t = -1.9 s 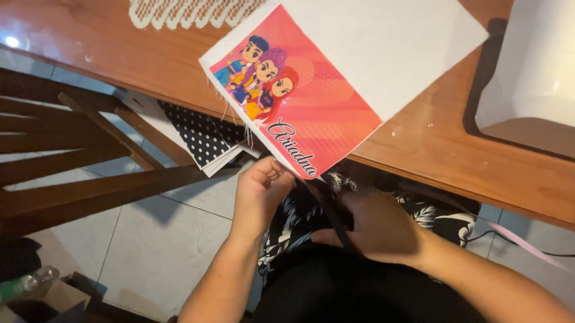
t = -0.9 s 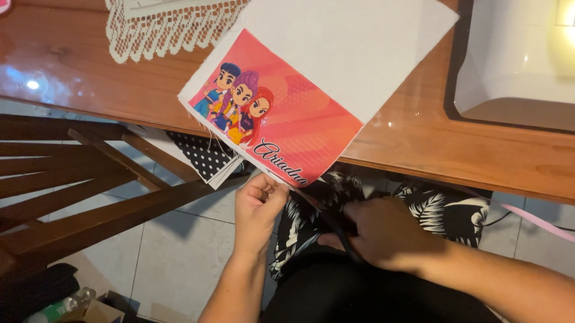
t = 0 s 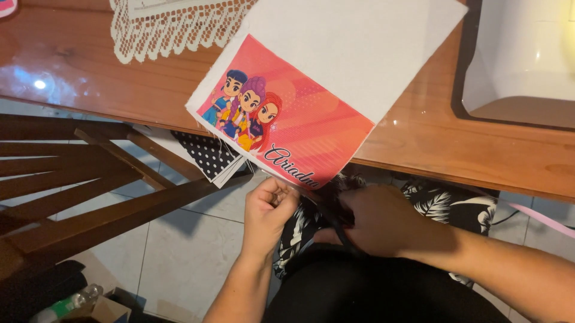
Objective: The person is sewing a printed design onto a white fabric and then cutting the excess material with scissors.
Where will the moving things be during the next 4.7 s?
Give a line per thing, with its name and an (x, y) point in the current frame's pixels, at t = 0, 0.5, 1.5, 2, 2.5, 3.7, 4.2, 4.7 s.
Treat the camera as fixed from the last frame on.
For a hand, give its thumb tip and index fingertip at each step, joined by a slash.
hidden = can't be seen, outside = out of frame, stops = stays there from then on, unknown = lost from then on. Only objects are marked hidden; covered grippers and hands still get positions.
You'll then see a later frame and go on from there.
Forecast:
white fabric with pink cartoon print: (321, 75) (324, 77) (325, 79) (324, 78) (323, 80) (327, 83) (328, 86) (329, 88)
black-handled scissors: (321, 203) (318, 202) (312, 198) (316, 197) (319, 203) (308, 197) (303, 196) (302, 194)
left hand: (300, 190)/(297, 196) (304, 194)/(302, 199) (310, 202)/(310, 198) (276, 181)/(280, 173) (273, 175)/(277, 172) (276, 178)/(281, 182) (282, 182)/(288, 174) (286, 188)/(290, 180)
right hand: (332, 232)/(353, 225) (319, 233)/(350, 222) (323, 227)/(342, 219) (313, 226)/(342, 215) (318, 240)/(346, 223) (311, 235)/(352, 217) (302, 242)/(342, 218) (302, 238)/(348, 216)

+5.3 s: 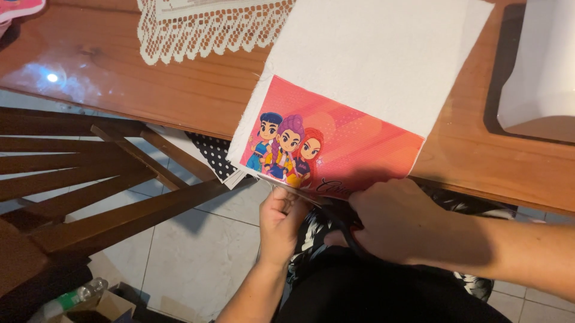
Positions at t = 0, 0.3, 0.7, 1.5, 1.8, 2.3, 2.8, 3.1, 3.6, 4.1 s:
black-handled scissors: (323, 204) (324, 205) (320, 205) (316, 203) stops
left hand: (308, 197)/(311, 189) (272, 188)/(276, 183) (277, 187)/(280, 185) (280, 192)/(284, 193) (281, 190)/(283, 194) (278, 189)/(280, 187) (268, 190)/(270, 187) (270, 191)/(273, 186) (274, 193)/(277, 191) (279, 195)/(281, 191)
right hand: (328, 241)/(370, 221) (326, 244)/(368, 223) (321, 249)/(364, 225) (314, 243)/(358, 221) (316, 246)/(352, 215) (315, 238)/(359, 212) (314, 246)/(356, 212) (317, 239)/(357, 212) (312, 241)/(357, 213) (310, 241)/(355, 215)

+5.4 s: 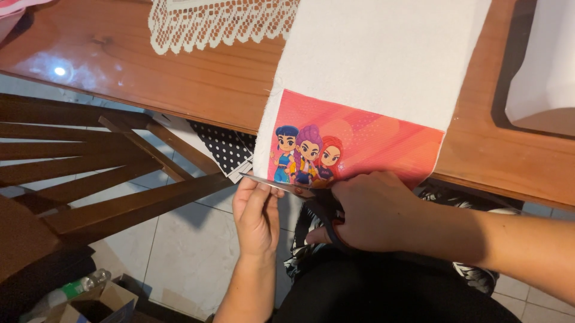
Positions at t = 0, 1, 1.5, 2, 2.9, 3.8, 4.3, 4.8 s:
white fabric with pink cartoon print: (368, 99) (368, 100) (367, 100) (367, 100) (369, 101) (354, 68) (363, 57) (364, 64)
black-handled scissors: (313, 197) (313, 198) (311, 204) (310, 205) (309, 205) (354, 48) (408, 218) (374, 209)
left hand: (267, 183)/(270, 178) (268, 181)/(270, 175) (270, 182)/(274, 174) (277, 183)/(279, 159) (286, 186)/(290, 165) (294, 165)/(294, 162) (318, 172)/(321, 177) (333, 183)/(340, 170)
right hand: (307, 241)/(346, 218) (310, 238)/(344, 219) (309, 241)/(339, 222) (305, 241)/(338, 230) (304, 239)/(334, 229) (340, 89)/(395, 55) (426, 266)/(453, 249) (368, 249)/(386, 227)

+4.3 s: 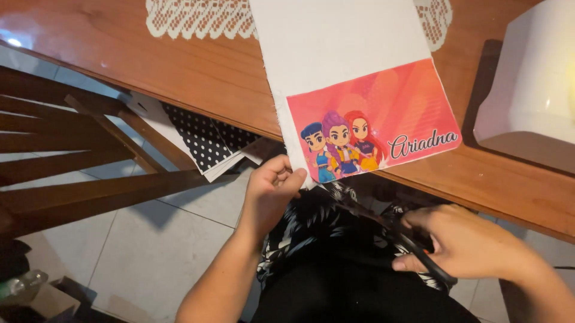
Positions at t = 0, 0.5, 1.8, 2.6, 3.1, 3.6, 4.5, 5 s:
white fabric with pink cartoon print: (356, 66) (356, 73) (363, 83) (364, 89) (366, 90) (364, 93) (356, 100) (360, 101)
black-handled scissors: (382, 223) (352, 212) (349, 214) (353, 219) (354, 223) (355, 222) (353, 212) (351, 216)
left hand: (303, 172)/(305, 177) (317, 182)/(325, 171) (330, 187)/(333, 183) (338, 200)/(342, 193) (334, 188)/(340, 178) (335, 192)/(337, 183) (336, 202)/(331, 208) (321, 183)/(326, 174)
right hand: (396, 267)/(421, 252) (344, 249)/(362, 230) (344, 248)/(377, 245) (349, 257)/(375, 256) (351, 263)/(384, 262) (354, 258)/(383, 259) (348, 248)/(380, 246) (348, 253)/(377, 251)

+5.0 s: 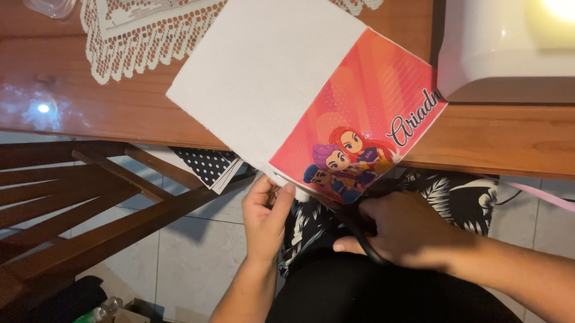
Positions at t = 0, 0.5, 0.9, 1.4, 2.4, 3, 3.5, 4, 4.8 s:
white fabric with pink cartoon print: (307, 90) (307, 94) (308, 95) (309, 98) (311, 101) (299, 104) (293, 108) (289, 110) (301, 110)
black-handled scissors: (336, 207) (334, 204) (327, 201) (322, 199) (324, 201) (320, 195) (314, 192) stops
left hand: (290, 184)/(294, 173) (299, 183)/(300, 180) (301, 187)/(300, 185) (302, 191)/(300, 198) (284, 181)/(287, 187) (289, 188)/(289, 205) (290, 186)/(276, 205) (286, 192)/(297, 201) (295, 196)/(299, 200)
right hand: (337, 247)/(371, 237) (330, 242)/(371, 233) (328, 241)/(367, 231) (324, 238)/(362, 226) (330, 239)/(365, 234) (324, 240)/(355, 230) (324, 232)/(357, 231) stops

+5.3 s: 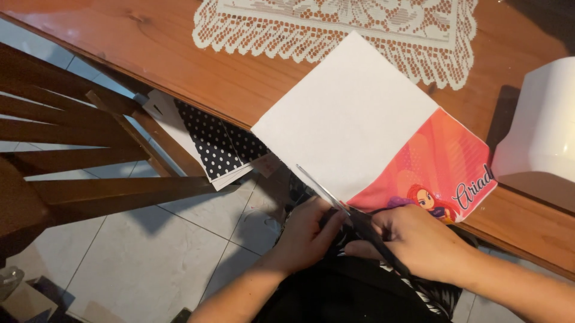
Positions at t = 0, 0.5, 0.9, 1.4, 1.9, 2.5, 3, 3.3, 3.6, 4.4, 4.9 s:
white fabric with pink cartoon print: (374, 144) (374, 145) (376, 146) (376, 145) (377, 146) (375, 145) (372, 143) (375, 140) (374, 139) (375, 130) (397, 120)
black-handled scissors: (349, 214) (344, 208) (338, 201) (330, 196) (324, 190) (313, 183) (305, 176) (300, 170) (299, 169) (287, 158) (294, 102)
narrow white fabric strip: hidden hidden hidden hidden hidden hidden hidden hidden hidden (334, 208) (260, 201)
left hand: (342, 215)/(335, 221) (345, 216)/(351, 210) (347, 217)/(351, 215) (347, 224)/(353, 221) (340, 225)/(355, 218) (345, 218)/(353, 216) (351, 215)/(364, 232) (348, 218)/(358, 219) (347, 216)/(357, 220) (346, 218)/(351, 226) (279, 232)/(285, 240)
right hand: (346, 246)/(390, 255) (343, 243)/(386, 248) (336, 241)/(376, 246) (328, 236)/(377, 239) (317, 231)/(365, 234) (332, 219)/(348, 227) (309, 213)/(343, 222) (292, 212)/(344, 215) (297, 206)/(337, 213) (287, 194)/(337, 191) (293, 142)/(333, 134)

